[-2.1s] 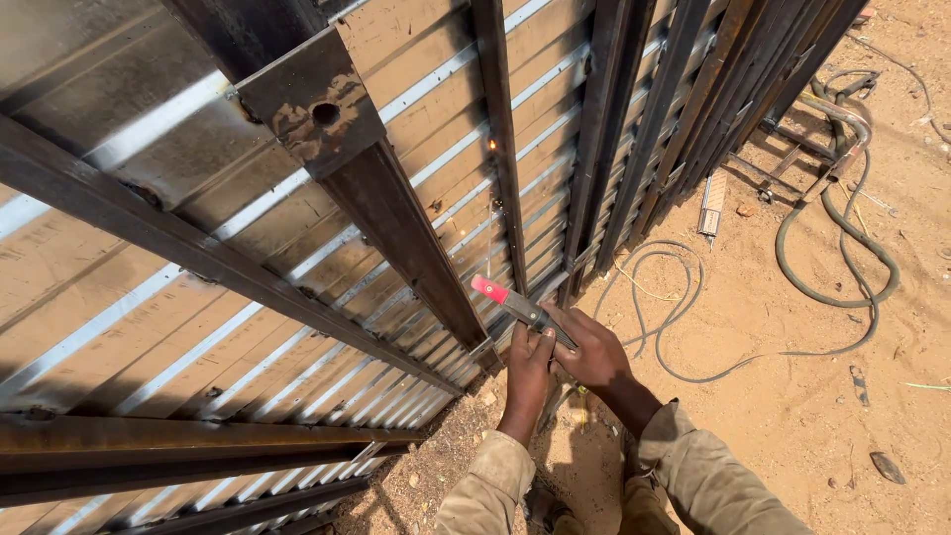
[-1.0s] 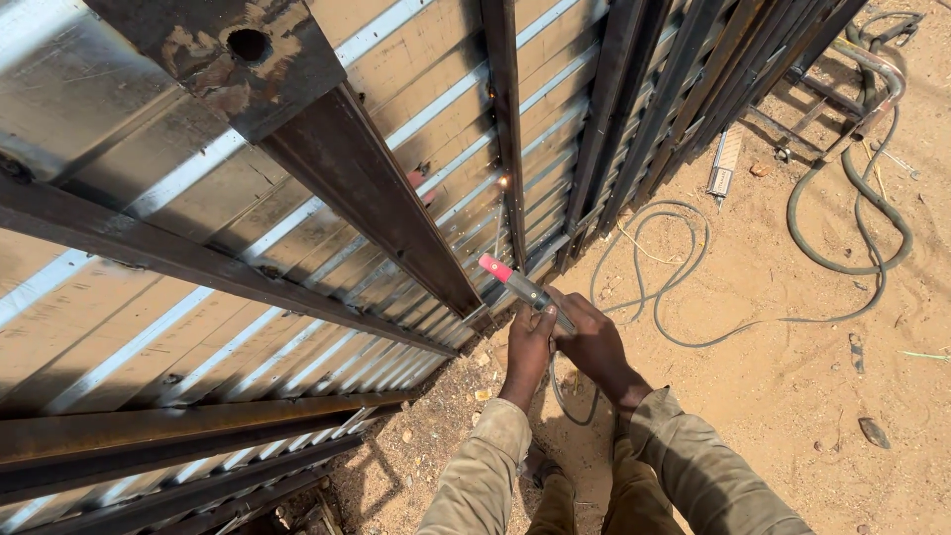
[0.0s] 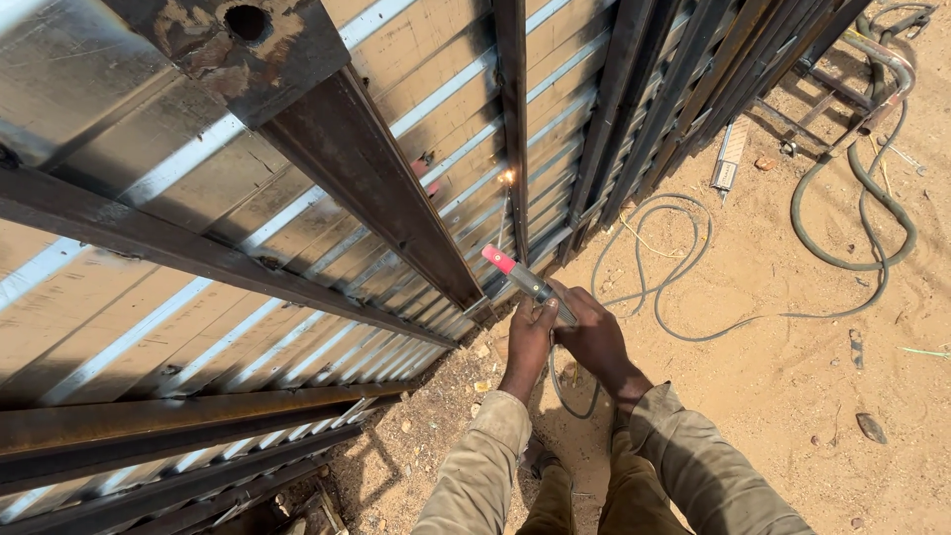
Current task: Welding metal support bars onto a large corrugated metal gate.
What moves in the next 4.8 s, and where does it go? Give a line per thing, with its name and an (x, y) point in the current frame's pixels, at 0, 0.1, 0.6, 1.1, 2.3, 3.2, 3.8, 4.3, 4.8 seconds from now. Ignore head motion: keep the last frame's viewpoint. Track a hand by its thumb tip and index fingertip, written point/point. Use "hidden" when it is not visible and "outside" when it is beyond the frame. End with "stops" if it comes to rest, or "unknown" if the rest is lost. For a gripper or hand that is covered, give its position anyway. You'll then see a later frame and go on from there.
red-tipped welding electrode holder: (528, 282) (528, 282) (529, 280) (519, 300) (518, 283) stops
right hand: (554, 334)/(549, 281) (556, 333)/(550, 281) (554, 329)/(551, 276) (548, 332)/(545, 305) (535, 312)/(538, 286) stops

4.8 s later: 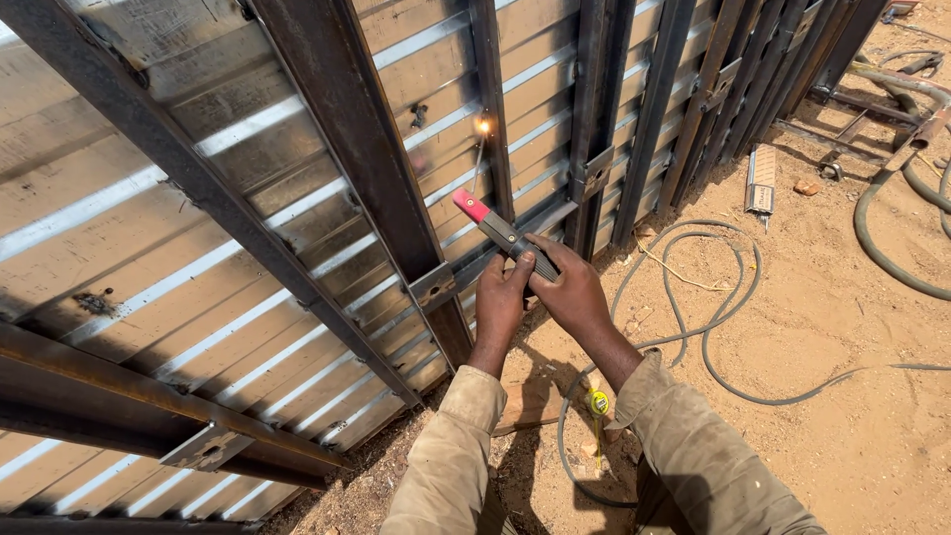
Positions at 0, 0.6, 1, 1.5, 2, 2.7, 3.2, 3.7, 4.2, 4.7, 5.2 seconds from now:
red-tipped welding electrode holder: (504, 235) (510, 306) (513, 301) (513, 300) (514, 301) (513, 301) (520, 312) (575, 142) outside outside outside
left hand: (529, 255)/(527, 257) (532, 321)/(536, 319) (533, 316)/(540, 321) (533, 315)/(541, 322) (533, 315)/(541, 323) (533, 316)/(541, 324) (542, 330)/(540, 326) (566, 280)/(564, 276) outside outside outside
right hand: (525, 274)/(532, 236) (534, 337)/(534, 299) (534, 332)/(536, 298) (534, 330)/(537, 298) (534, 329)/(537, 297) (534, 332)/(537, 298) (545, 341)/(546, 303) (589, 310)/(591, 275) outside outside outside

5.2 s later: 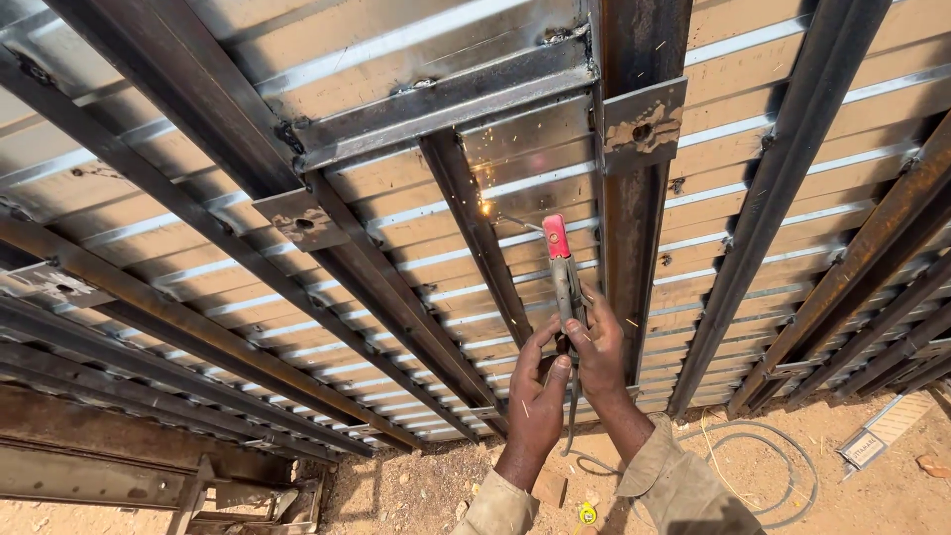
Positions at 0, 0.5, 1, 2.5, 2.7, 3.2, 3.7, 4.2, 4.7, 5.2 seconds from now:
red-tipped welding electrode holder: (563, 278) (562, 281) (566, 282) (580, 325) (577, 346) stops
left hand: (568, 356)/(559, 321) (564, 358)/(556, 325) (564, 357)/(559, 325) (576, 381)/(571, 355) (578, 397)/(574, 374) stops
right hand: (568, 321)/(577, 285) (566, 325)/(576, 288) (566, 326)/(578, 289) (581, 365)/(590, 332) (580, 381)/(588, 354) stops

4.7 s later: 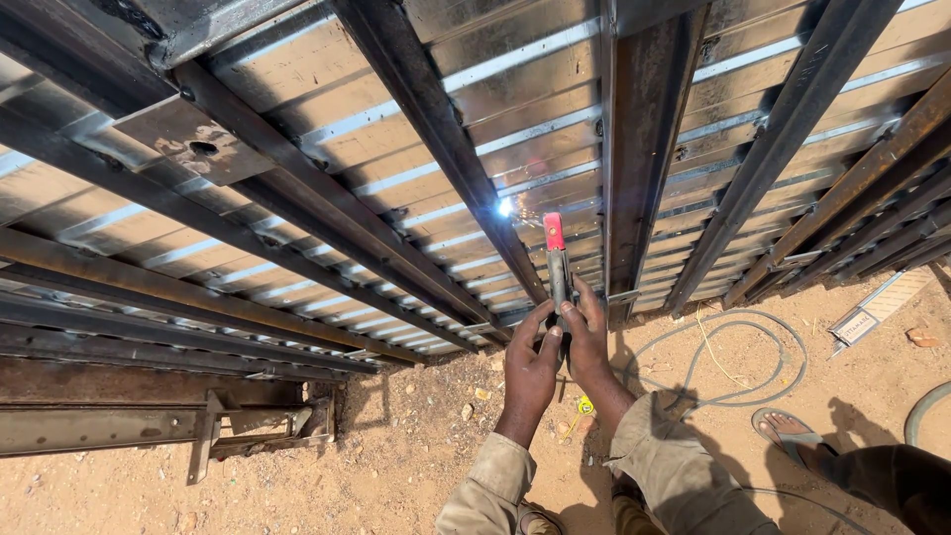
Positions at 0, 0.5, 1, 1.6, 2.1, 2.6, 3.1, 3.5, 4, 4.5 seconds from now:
red-tipped welding electrode holder: (559, 267) (557, 268) (559, 274) (559, 330) (561, 325) (565, 320) (563, 315) (562, 312) (559, 305) (559, 304)
left hand: (558, 330)/(554, 303) (557, 330)/(552, 302) (558, 335)/(553, 309) (549, 379)/(554, 361) (552, 375)/(557, 352) (555, 374)/(562, 349) (557, 371)/(563, 347) (558, 368)/(563, 344) (557, 362)/(562, 335) (555, 358)/(557, 335)
right hand: (565, 306)/(569, 277) (563, 306)/(569, 278) (564, 314)/(569, 284) (554, 366)/(565, 341) (554, 360)/(572, 330) (558, 357)/(575, 328) (561, 351)/(574, 322) (561, 348)/(571, 319) (560, 344)/(571, 316) (561, 339)/(571, 313)

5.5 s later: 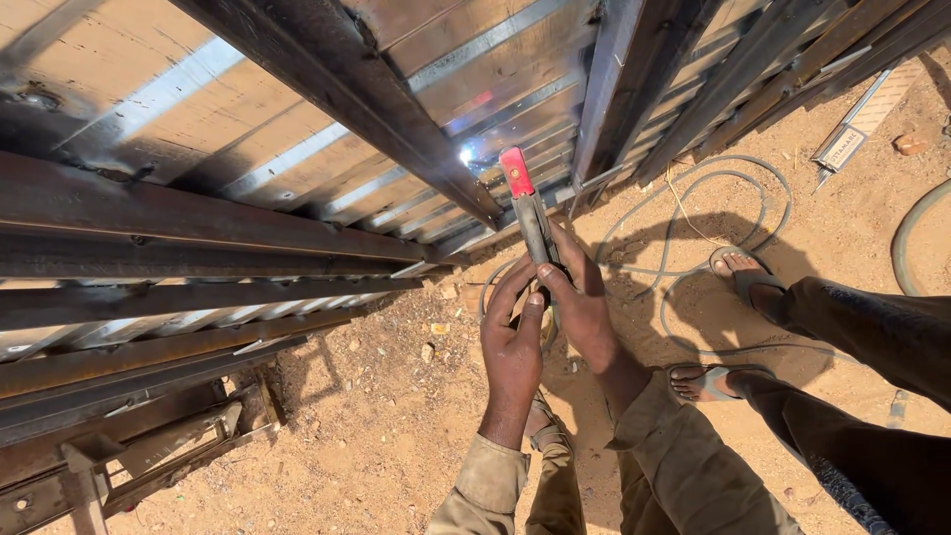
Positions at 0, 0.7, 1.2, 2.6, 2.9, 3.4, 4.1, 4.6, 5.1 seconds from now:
red-tipped welding electrode holder: (530, 214) (539, 213) (544, 244) (539, 230) (539, 230) (533, 231) stops
left hand: (539, 297)/(537, 264) (550, 301)/(546, 264) (555, 307)/(552, 281) (550, 299)/(542, 270) (549, 300)/(542, 272) (545, 299)/(538, 269) stops
right hand: (542, 270)/(548, 224) (550, 269)/(556, 224) (554, 283)/(553, 251) (547, 271)/(549, 239) (548, 273)/(549, 241) (542, 271)/(542, 239) stops

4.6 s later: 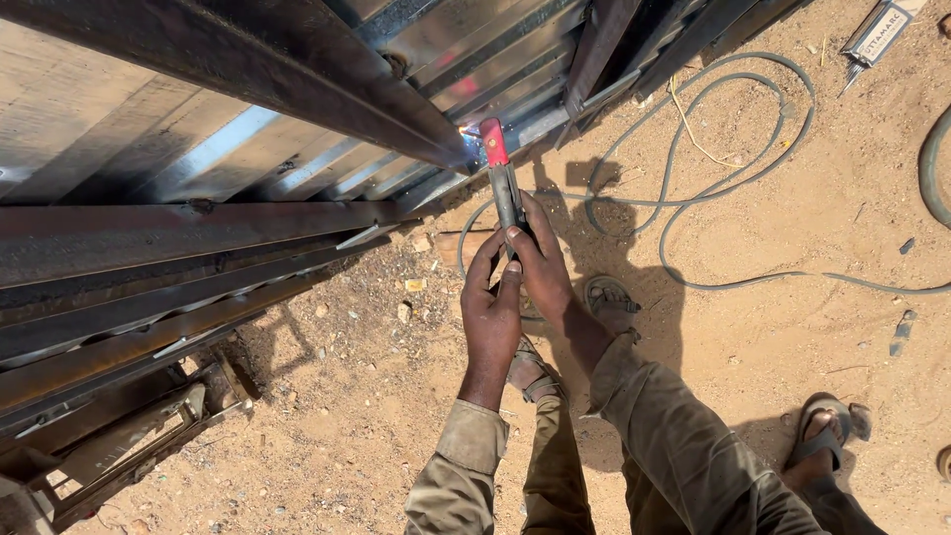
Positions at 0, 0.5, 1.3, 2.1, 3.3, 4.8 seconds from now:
red-tipped welding electrode holder: (504, 184) (503, 186) (563, 295) (515, 218) (511, 184) (615, 225)
left hand: (516, 264)/(507, 231) (517, 267)/(508, 235) (570, 361)/(567, 334) (541, 338)/(543, 313) (542, 306)/(535, 276) (560, 324)/(548, 310)
right hand: (513, 232)/(514, 193) (516, 236)/(516, 197) (567, 324)/(567, 307) (538, 254)/(539, 217) (520, 219)/(528, 187) (612, 247)/(596, 232)

